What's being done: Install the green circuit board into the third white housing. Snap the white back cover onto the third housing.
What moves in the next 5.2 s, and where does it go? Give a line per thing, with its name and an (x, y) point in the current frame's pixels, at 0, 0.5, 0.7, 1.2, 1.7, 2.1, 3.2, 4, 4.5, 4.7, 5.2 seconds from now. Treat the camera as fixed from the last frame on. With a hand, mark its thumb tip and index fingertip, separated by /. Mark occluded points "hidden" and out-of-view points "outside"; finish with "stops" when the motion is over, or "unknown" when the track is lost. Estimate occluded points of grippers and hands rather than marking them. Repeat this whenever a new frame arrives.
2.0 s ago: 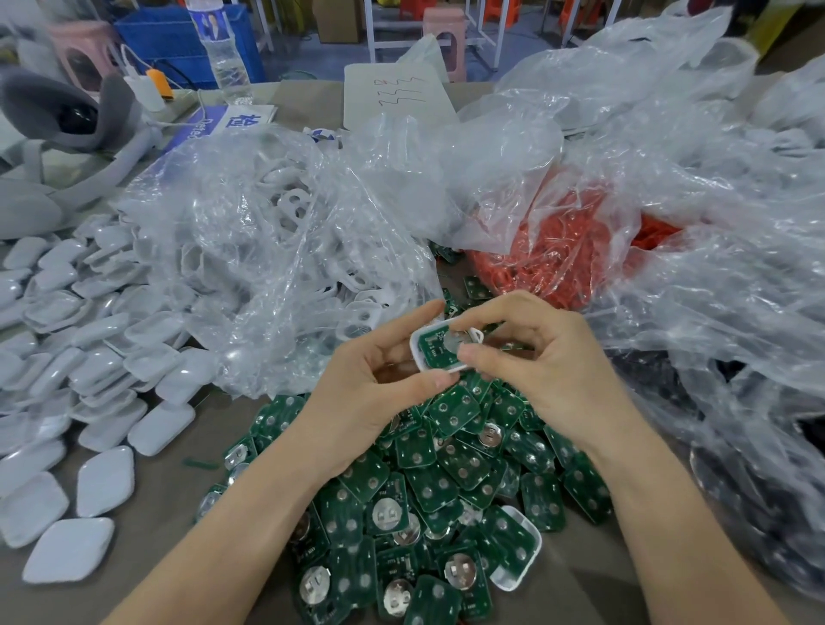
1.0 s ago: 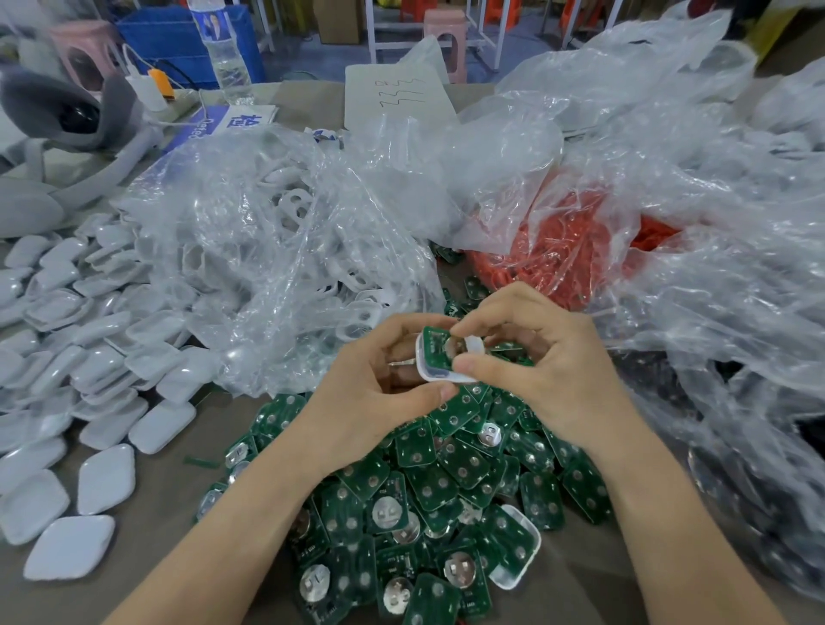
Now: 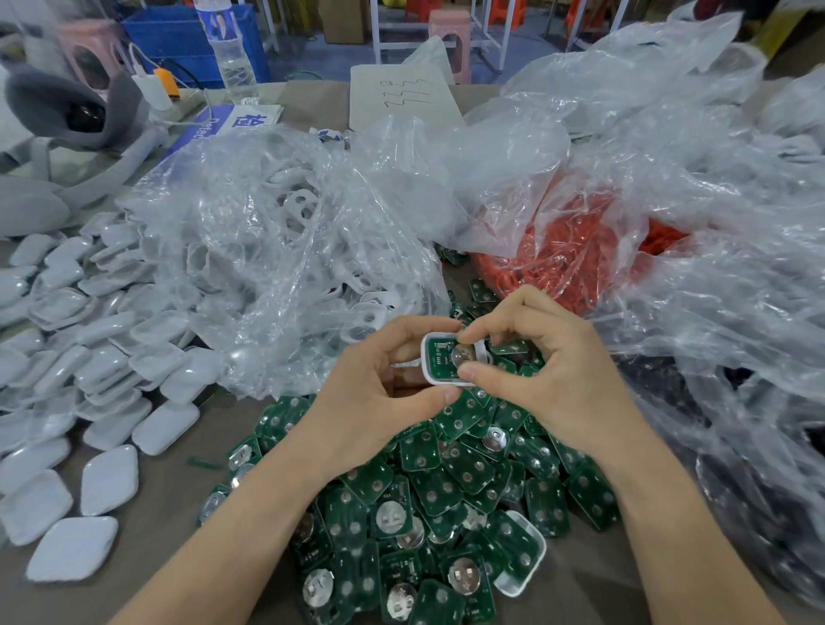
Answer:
white housing with black and red button: (452, 360) (446, 364) (449, 365) (452, 371) (443, 364) (429, 353) (335, 398) (441, 368) (448, 380) (442, 378) (436, 381)
green circuit board: (450, 357) (446, 363) (448, 364) (451, 370) (441, 361) (428, 350) hidden (446, 372) (454, 386) (449, 387) hidden
white back cover: hidden hidden hidden hidden hidden hidden (128, 365) (471, 367) (478, 374) (483, 373) (461, 382)
left hand: (460, 392)/(464, 333) (434, 365)/(457, 336) (433, 368)/(460, 341) (439, 374)/(458, 353) (434, 365)/(441, 357) (417, 354)/(422, 350) (350, 394)/(361, 378) (447, 379)/(450, 343) (472, 427)/(468, 342) (458, 412)/(463, 341) (461, 422)/(452, 348)
right hand: (454, 371)/(455, 340) (447, 376)/(450, 346) (448, 371)/(457, 337) (456, 364)/(453, 353) (440, 369)/(441, 350) (424, 355)/(429, 341) (143, 369)/(118, 320) (457, 377)/(465, 341) (461, 401)/(455, 334) (468, 406)/(457, 332) (445, 414)/(435, 343)

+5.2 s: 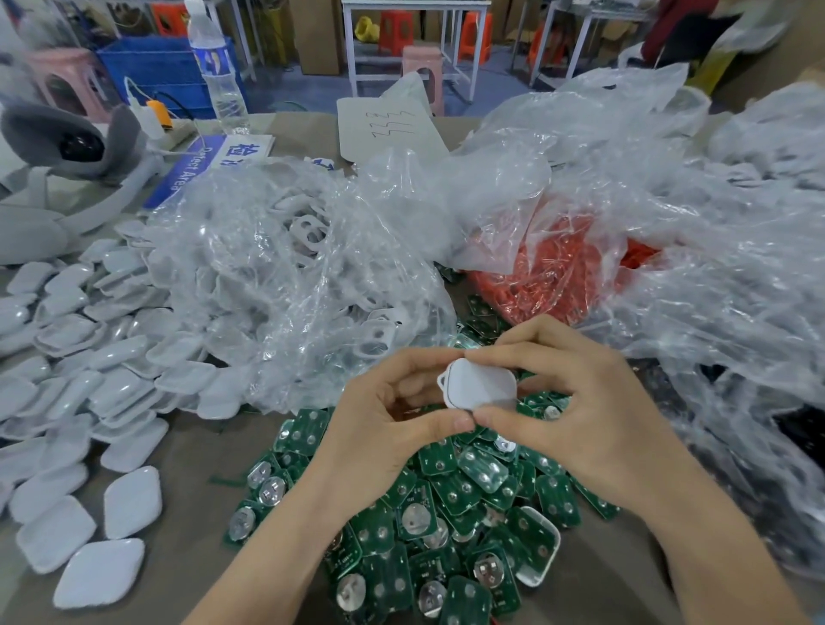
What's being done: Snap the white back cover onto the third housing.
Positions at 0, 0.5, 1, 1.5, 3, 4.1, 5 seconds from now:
white housing with black and red button: (458, 387) (453, 391) (457, 392) (460, 391) (456, 405) (444, 395) (452, 381)
white back cover: (482, 385) (475, 386) (473, 388) (462, 386) (455, 401) (443, 391) hidden
left hand: (484, 422)/(469, 356) (470, 418)/(461, 357) (462, 404)/(463, 359) (453, 402)/(458, 360) (438, 399)/(442, 400) (428, 378)/(451, 382) (424, 398)/(462, 340)
right hand: (469, 415)/(456, 352) (464, 417)/(454, 355) (462, 412)/(458, 356) (478, 398)/(470, 364) (463, 394)/(461, 384) (462, 386)/(449, 382) (465, 386)/(455, 355)

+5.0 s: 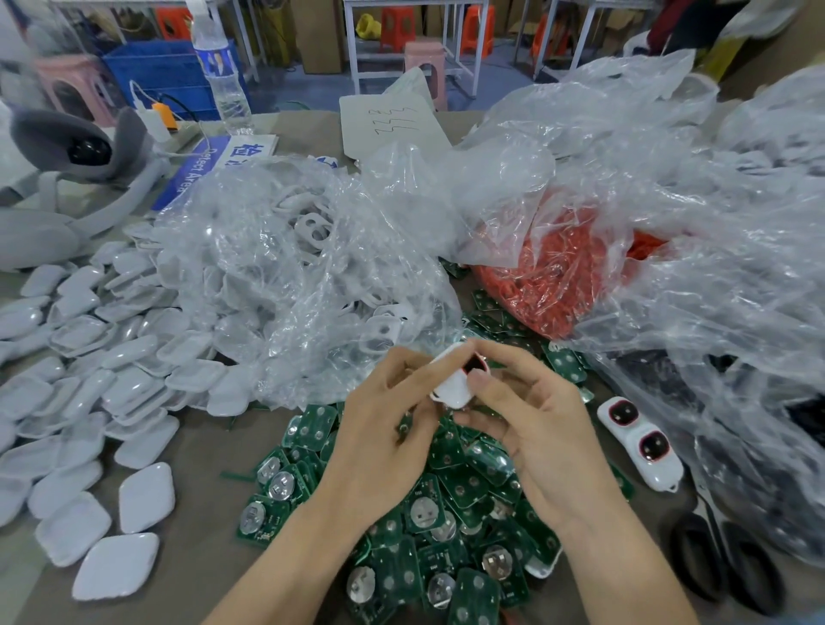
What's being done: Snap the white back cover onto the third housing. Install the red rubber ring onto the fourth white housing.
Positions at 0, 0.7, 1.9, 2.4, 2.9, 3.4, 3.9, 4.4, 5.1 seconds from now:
white housing with black and red button: (459, 375) (450, 382) (593, 395) (593, 395) (593, 395) hidden hidden hidden hidden
red rubber ring: hidden hidden hidden hidden (672, 195) (517, 329) (504, 344) (508, 334) (510, 338)
left hand: (431, 392)/(467, 333) (446, 396)/(448, 397) (374, 264)/(396, 231) unknown
right hand: (471, 379)/(461, 348) (456, 381)/(452, 366) (755, 337)/(757, 323) (631, 257)/(618, 263) (677, 197)/(668, 189) (522, 322)/(509, 310) (495, 352)/(488, 320) (510, 351)/(509, 322) (496, 354)/(503, 317)

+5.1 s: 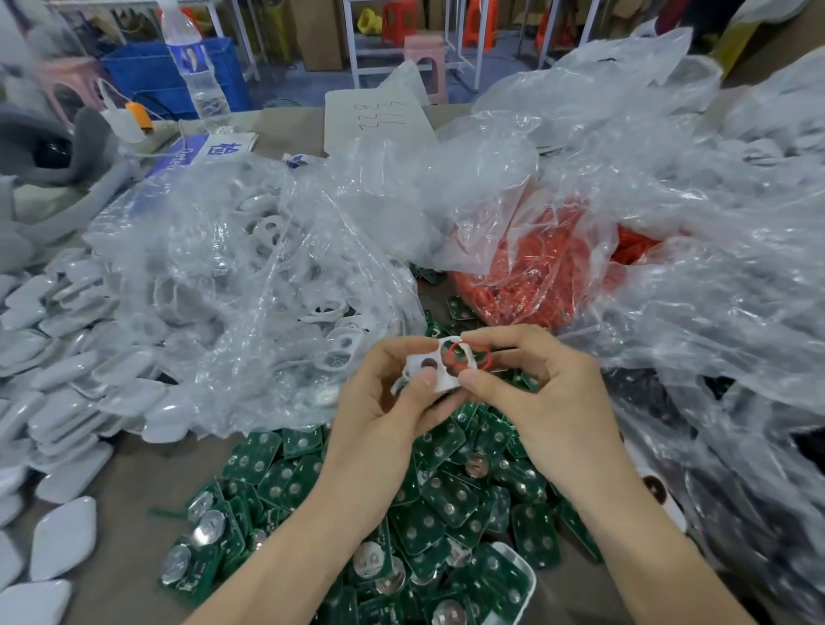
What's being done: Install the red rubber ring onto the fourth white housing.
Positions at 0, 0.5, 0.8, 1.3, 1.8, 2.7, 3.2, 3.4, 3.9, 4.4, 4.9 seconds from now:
white housing with two holes: (434, 369) (449, 367) (451, 376) (457, 377) (455, 378) (455, 380) (449, 389) (453, 391) (463, 398) (461, 398) (449, 385)
red rubber ring: (469, 358) (464, 354) (458, 358) (459, 359) (456, 361) (458, 365) (446, 370) (455, 378) (464, 384) (461, 382) (450, 370)
left hand: (438, 367)/(447, 349) (456, 396)/(466, 366) (440, 380)/(464, 354) (447, 388)/(464, 355) (446, 387)/(462, 354) (445, 386)/(464, 361) (441, 377)/(458, 360) (446, 376)/(463, 358) (461, 389)/(476, 368) (451, 380)/(476, 367) (443, 381)/(458, 365)
right hand: (455, 376)/(459, 335) (454, 375)/(454, 331) (455, 380)/(448, 336) (452, 383)/(449, 332) (453, 384)/(448, 333) (452, 385)/(446, 336) (460, 380)/(443, 343) (472, 382)/(447, 341) (489, 391)/(470, 360) (482, 392)/(463, 358) (468, 375)/(466, 358)

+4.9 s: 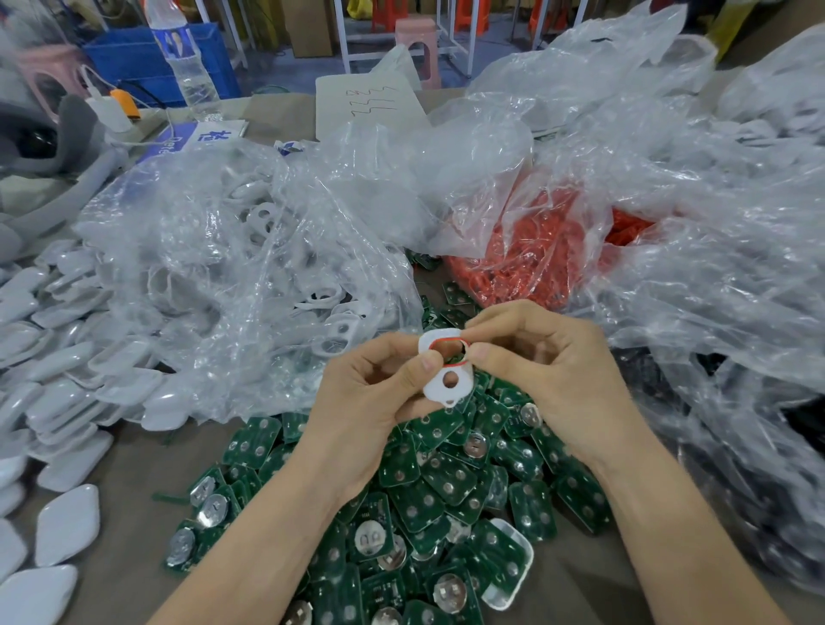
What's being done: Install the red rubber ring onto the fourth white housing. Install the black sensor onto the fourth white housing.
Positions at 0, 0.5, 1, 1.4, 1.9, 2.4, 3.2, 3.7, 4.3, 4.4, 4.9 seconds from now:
white housing with two holes: (446, 366) (460, 362) (462, 366) (465, 365) (453, 362) (448, 377) (431, 357) (484, 396) (492, 408) (493, 408) (467, 413)
red rubber ring: (447, 350) (472, 358) (473, 364) (476, 365) (453, 358) (446, 367) (467, 376) (480, 381) (489, 392) (488, 393) (479, 403)
left hand: (440, 361)/(454, 345) (478, 394)/(464, 368) (489, 405)/(473, 337) (487, 401)/(482, 338) (442, 361)/(471, 321) (439, 358)/(461, 349) (426, 353)/(440, 313) (462, 386)/(502, 371) (475, 400)/(509, 373) (474, 399)/(512, 373) (509, 403)/(486, 419)
right hand: (465, 356)/(462, 338) (455, 353)/(464, 345) (464, 353)/(465, 343) (466, 349)/(467, 339) (461, 353)/(461, 342) (446, 367)/(437, 369) (469, 385)/(464, 327) (824, 446)/(798, 431) (805, 401)/outside (806, 373)/outside (485, 354)/(496, 373)

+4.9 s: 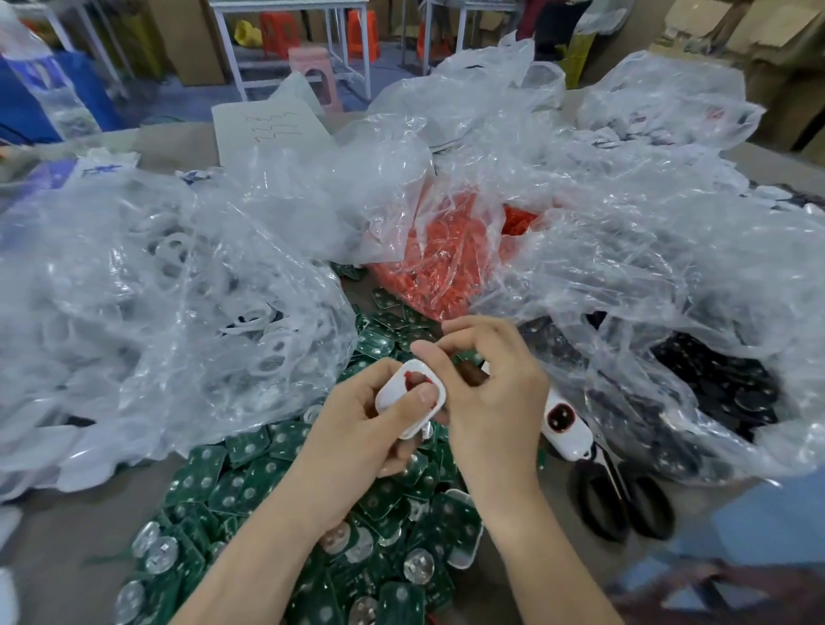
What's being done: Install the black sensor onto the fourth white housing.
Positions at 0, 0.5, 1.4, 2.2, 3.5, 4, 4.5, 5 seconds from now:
white housing with two holes: (410, 397) (382, 378) (415, 374) (419, 384) (424, 384) (419, 388) (435, 383) (427, 384)
red rubber ring: (419, 385) (387, 367) (413, 370) (428, 381) (437, 383) (427, 385) (439, 383) hidden
black oval sensor: hidden (441, 361) (438, 357) (428, 381) (437, 383) (428, 385) (439, 383) (433, 374)
left hand: (444, 379)/(428, 399) (399, 361)/(410, 375) (435, 395)/(427, 337) (436, 405)/(438, 352) (436, 403)/(445, 354) (420, 378)/(436, 377) (437, 373)/(443, 371) (451, 410)/(438, 398)
right hand: (418, 342)/(430, 357) (445, 357)/(439, 344) (434, 382)/(448, 363) (425, 390)/(441, 344) (436, 388)/(444, 340) (430, 400)/(444, 351) (461, 387)/(451, 359) (433, 378)/(430, 357)

